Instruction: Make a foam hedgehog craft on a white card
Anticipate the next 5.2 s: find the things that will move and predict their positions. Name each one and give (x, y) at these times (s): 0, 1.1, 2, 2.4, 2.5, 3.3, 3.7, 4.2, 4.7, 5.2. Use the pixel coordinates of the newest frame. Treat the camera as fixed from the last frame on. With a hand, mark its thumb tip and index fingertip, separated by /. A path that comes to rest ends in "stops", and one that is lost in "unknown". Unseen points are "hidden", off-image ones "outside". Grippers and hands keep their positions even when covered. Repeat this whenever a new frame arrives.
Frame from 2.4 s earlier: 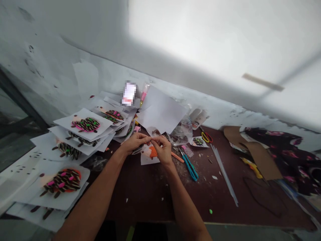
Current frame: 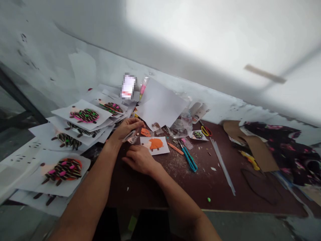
small clear plastic packet: (131, 137) (135, 140) (141, 144) (140, 147) (137, 146) stops
left hand: (145, 122)/(142, 125) (152, 125)/(145, 133) (157, 130)/(150, 136) (157, 132)/(150, 140) (154, 132)/(149, 139) (142, 137)/(146, 139) stops
right hand: (121, 159)/(127, 160) (155, 131)/(153, 132) (154, 134)/(153, 135) (153, 135)/(153, 137) (154, 135)/(153, 136) (153, 142)/(150, 142) (152, 142)/(149, 143) (152, 143)/(148, 143) (152, 144)/(150, 146) (152, 144)/(150, 147)

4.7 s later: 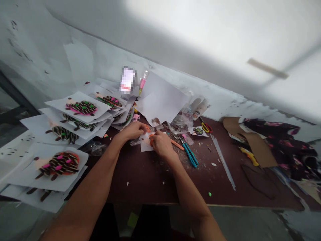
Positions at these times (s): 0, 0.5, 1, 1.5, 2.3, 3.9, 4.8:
small clear plastic packet: (135, 142) (136, 142) (135, 142) (135, 142) (134, 134) stops
dark foam clay in clear wrapper: hidden hidden hidden hidden hidden (149, 124) (141, 119)
left hand: (142, 133)/(145, 135) (142, 132)/(144, 135) (142, 133)/(145, 135) (142, 132)/(145, 135) (143, 113)/(144, 120) (150, 121)/(147, 121) (139, 124)/(142, 113)
right hand: (152, 139)/(150, 141) (152, 140)/(150, 142) (157, 139)/(151, 138) (156, 139)/(150, 137) (162, 131)/(156, 130) (160, 125)/(158, 130) (169, 131)/(165, 129)

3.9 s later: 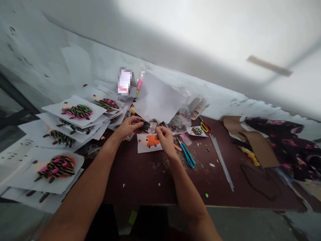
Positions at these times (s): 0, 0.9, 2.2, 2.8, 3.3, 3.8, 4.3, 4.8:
white card with orange hedgehog: (150, 143) (150, 143) (148, 145) (148, 145) (149, 147) (148, 147) (149, 150) (149, 150)
dark foam clay in clear wrapper: (145, 125) (138, 120) hidden hidden hidden hidden hidden hidden
left hand: (146, 123)/(144, 122) (136, 125)/(139, 114) (136, 131)/(139, 132) unknown
right hand: (156, 127)/(155, 131) (167, 132)/(163, 130) (162, 137)/(158, 137) (159, 133)/(157, 135) (160, 136)/(157, 137) (162, 139)/(156, 138) stops

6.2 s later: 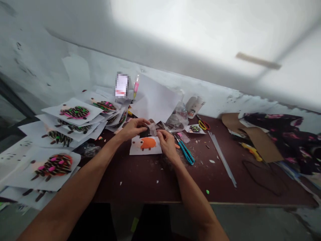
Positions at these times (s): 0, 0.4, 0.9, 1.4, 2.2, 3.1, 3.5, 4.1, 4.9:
dark foam clay in clear wrapper: (147, 131) (150, 133) (149, 136) (148, 136) (149, 138) (148, 137) (148, 135) (148, 134) (141, 138)
left hand: (148, 129)/(150, 125) (152, 131)/(154, 128) (153, 134)/(153, 133) (151, 134)/(151, 133) (153, 135)/(153, 131) (153, 134)/(152, 130) (151, 135)/(151, 128) (148, 134)/(151, 130) (155, 130)/(150, 135)
right hand: (158, 132)/(154, 133) (157, 131)/(156, 135) (158, 131)/(157, 136) (156, 135)/(159, 135) (154, 136)/(151, 136) (151, 137)/(149, 134) (152, 135)/(151, 137) (155, 134)/(155, 136) (154, 133)/(150, 131)

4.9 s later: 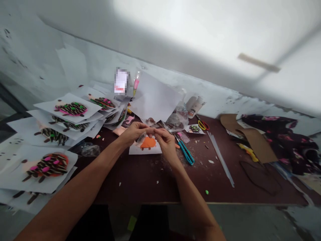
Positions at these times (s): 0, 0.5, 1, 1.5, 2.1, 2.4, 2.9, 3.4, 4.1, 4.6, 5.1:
dark foam clay in clear wrapper: (142, 138) (141, 139) (140, 141) (141, 141) (141, 141) (139, 136) (139, 136) (141, 139) (145, 131) (146, 131) hidden
left hand: (156, 130)/(151, 135) (155, 132)/(153, 135) (153, 138)/(160, 137) (155, 134)/(154, 134) (155, 137)/(153, 135) (153, 129)/(151, 130) (153, 129)/(151, 130) (155, 133)/(152, 133) (138, 133)/(142, 132) (140, 132)/(145, 132) (136, 132)/(140, 133)
right hand: (155, 133)/(151, 131) (158, 132)/(155, 128) (154, 134)/(157, 130) (158, 132)/(162, 131) (154, 134)/(161, 137) (154, 134)/(154, 138) (157, 132)/(156, 134) (154, 135)/(153, 137) (158, 144)/(155, 145) (158, 145)/(155, 145) (159, 144)/(155, 142)

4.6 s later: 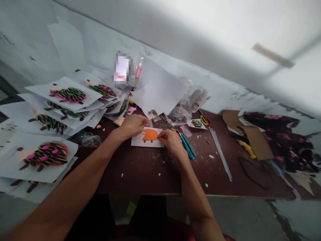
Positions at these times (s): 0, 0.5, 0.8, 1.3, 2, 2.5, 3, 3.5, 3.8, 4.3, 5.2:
left hand: (143, 124)/(148, 125) (138, 124)/(142, 125) (136, 124)/(139, 126) (134, 126)/(138, 127) stops
right hand: (160, 139)/(157, 138) (162, 138)/(157, 135) (162, 138)/(156, 137) (162, 141)/(157, 138) (164, 142)/(157, 141) stops

